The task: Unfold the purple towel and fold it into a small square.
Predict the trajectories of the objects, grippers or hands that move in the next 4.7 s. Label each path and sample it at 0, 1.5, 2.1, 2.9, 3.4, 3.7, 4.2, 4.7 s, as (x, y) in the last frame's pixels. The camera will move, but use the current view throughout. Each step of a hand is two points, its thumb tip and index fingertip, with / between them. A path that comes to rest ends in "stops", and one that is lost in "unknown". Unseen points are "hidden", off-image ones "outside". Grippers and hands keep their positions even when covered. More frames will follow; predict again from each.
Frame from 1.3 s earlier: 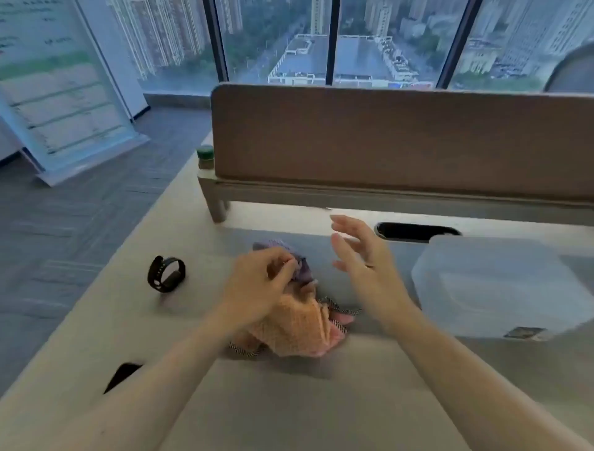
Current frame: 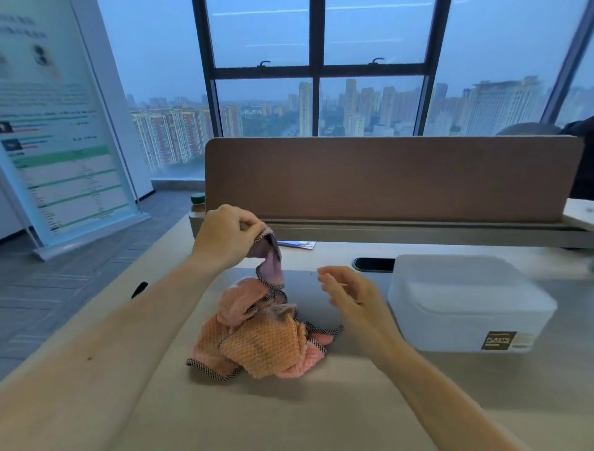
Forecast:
purple towel: (269, 262) outside outside outside outside outside (368, 422) (365, 418)
left hand: (263, 221)/(266, 225) (288, 325)/(296, 344) (363, 439)/(342, 370) outside outside outside (294, 375)/(293, 385) (295, 372)/(295, 373)
right hand: (326, 277)/(317, 272) (428, 318)/(428, 317) outside/(364, 380) outside outside outside (440, 371)/(439, 388) (434, 370)/(430, 374)

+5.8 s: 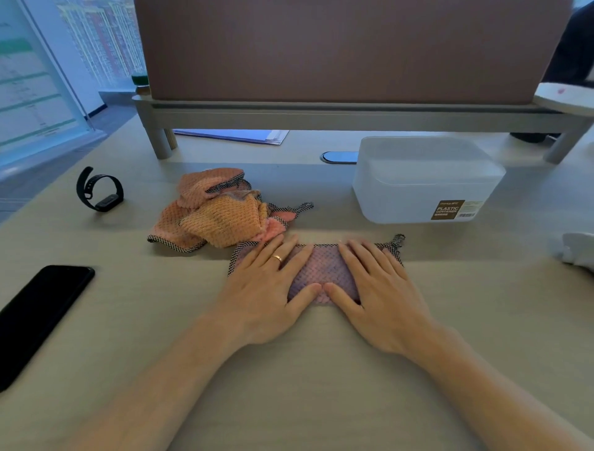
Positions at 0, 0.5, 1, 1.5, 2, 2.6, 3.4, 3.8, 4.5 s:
purple towel: (321, 272) (318, 275) (323, 273) (367, 281) (378, 278) (383, 282) (386, 284) (387, 285) (412, 275)
left hand: (318, 282)/(310, 237) (267, 259)/(252, 254) (267, 231)/(270, 235) (381, 234)/(378, 242) (384, 238)/(378, 239) (384, 233)/(383, 232) (394, 236)/(392, 238) (391, 248)/(394, 246) (402, 251)/(393, 233)
right hand: (330, 283)/(341, 241) (317, 281)/(341, 226) (298, 295)/(318, 242) (384, 227)/(366, 248) (394, 263)/(397, 253) (401, 273)/(408, 256) (411, 275)/(419, 273) (414, 278)/(418, 278) (433, 273)/(430, 283)

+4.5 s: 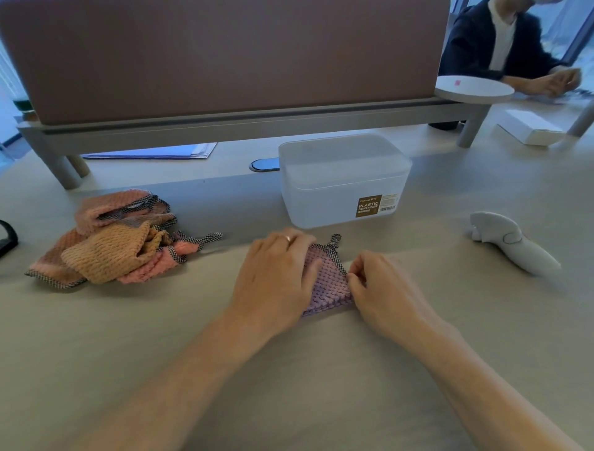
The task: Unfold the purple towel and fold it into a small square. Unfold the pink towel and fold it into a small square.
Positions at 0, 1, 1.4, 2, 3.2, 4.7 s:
purple towel: (323, 283) (344, 264) (387, 264) stops
pink towel: (116, 208) (116, 208) (116, 208) (104, 177) (225, 254) (231, 291)
left hand: (320, 256)/(313, 238) (261, 255)/(254, 222) (119, 217)/(94, 197) (68, 142)/(82, 140) (157, 223)/(153, 242) (227, 279)/(262, 260)
right hand: (355, 272)/(354, 283) (337, 273)/(340, 231) (321, 259)/(330, 214) (206, 272)/(220, 236) (251, 186)/(273, 225) (215, 201)/(196, 231)

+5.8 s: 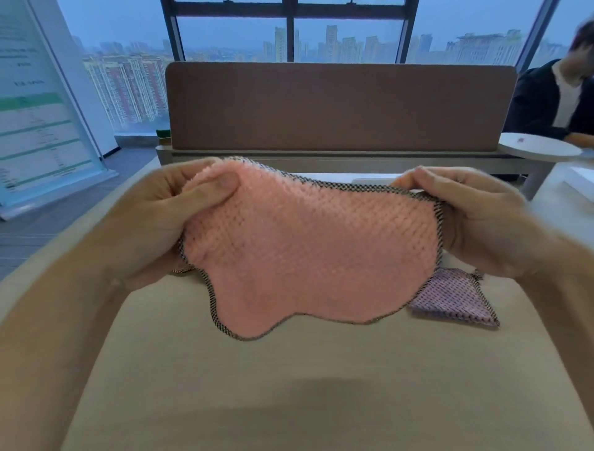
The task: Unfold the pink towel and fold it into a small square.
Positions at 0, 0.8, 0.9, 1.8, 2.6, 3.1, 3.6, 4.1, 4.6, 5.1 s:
pink towel: (311, 249) (311, 344) (310, 341) (312, 339) (307, 312) (307, 316) (304, 316) (300, 316) (332, 310) (341, 317)
left hand: (231, 177)/(254, 188) (264, 265)/(273, 248) (276, 281)/(281, 254) (249, 394)/(266, 389) (259, 282)/(260, 279) (255, 287)/(260, 282) (261, 286)/(257, 285) (264, 280)/(257, 275) (323, 241)/(326, 248) (357, 284)/(355, 278)
right hand: (420, 173)/(388, 198) (306, 311)/(314, 271) (307, 309)/(315, 268) (365, 413)/(365, 391) (356, 278)/(358, 278) (353, 288)/(354, 285) (349, 282)/(351, 257) (286, 329)/(305, 276) (351, 265)/(341, 262) (357, 313)/(365, 295)

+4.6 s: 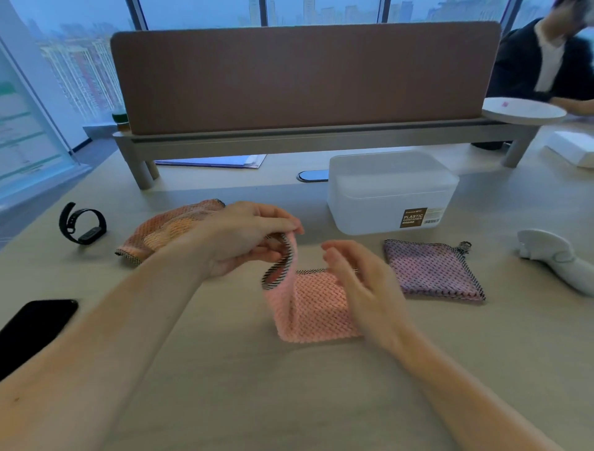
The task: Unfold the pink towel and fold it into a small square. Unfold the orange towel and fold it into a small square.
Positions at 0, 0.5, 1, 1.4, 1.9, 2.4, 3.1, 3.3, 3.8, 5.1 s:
pink towel: (311, 299) (324, 305) (326, 308) (335, 322) (324, 308) (381, 230) (435, 257) (434, 253) (435, 261) (432, 263)
orange towel: (175, 232) (175, 232) (175, 232) (175, 232) (175, 232) (175, 232) (175, 232) (175, 232) (175, 232) (201, 180)
left hand: (298, 226)/(302, 233) (339, 269)/(336, 262) (337, 263)/(334, 263) (335, 296)/(335, 260) (330, 291)/(318, 286) (378, 207)/(371, 196) (417, 261)/(412, 241) (418, 263)/(409, 238) (405, 258)/(401, 229) (165, 143)/(173, 151)
right hand: (327, 251)/(318, 247) (338, 300)/(347, 280) (344, 300)/(361, 254) (336, 283)/(330, 254) (330, 293)/(340, 254) (397, 221)/(401, 207) (449, 256)/(450, 230) (454, 254)/(454, 227) (454, 243)/(457, 224) (288, 218)/(281, 217)

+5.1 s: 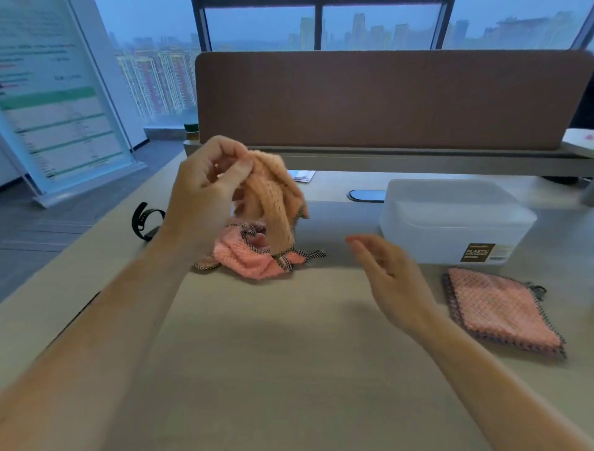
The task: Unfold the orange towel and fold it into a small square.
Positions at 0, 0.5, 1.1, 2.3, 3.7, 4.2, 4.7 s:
orange towel: (271, 195) (323, 303) (352, 304) (349, 193) (337, 400) (334, 335) (336, 329)
left hand: (249, 161)/(256, 168) (321, 258)/(316, 264) (315, 235)/(327, 242) (280, 143)/(294, 127) outside (280, 300)/(278, 297) (285, 288)/(286, 286)
right hand: (353, 242)/(343, 239) (349, 274)/(333, 279) (366, 250)/(378, 270) (434, 131)/(426, 125) outside (385, 307)/(386, 300) (392, 304)/(391, 298)

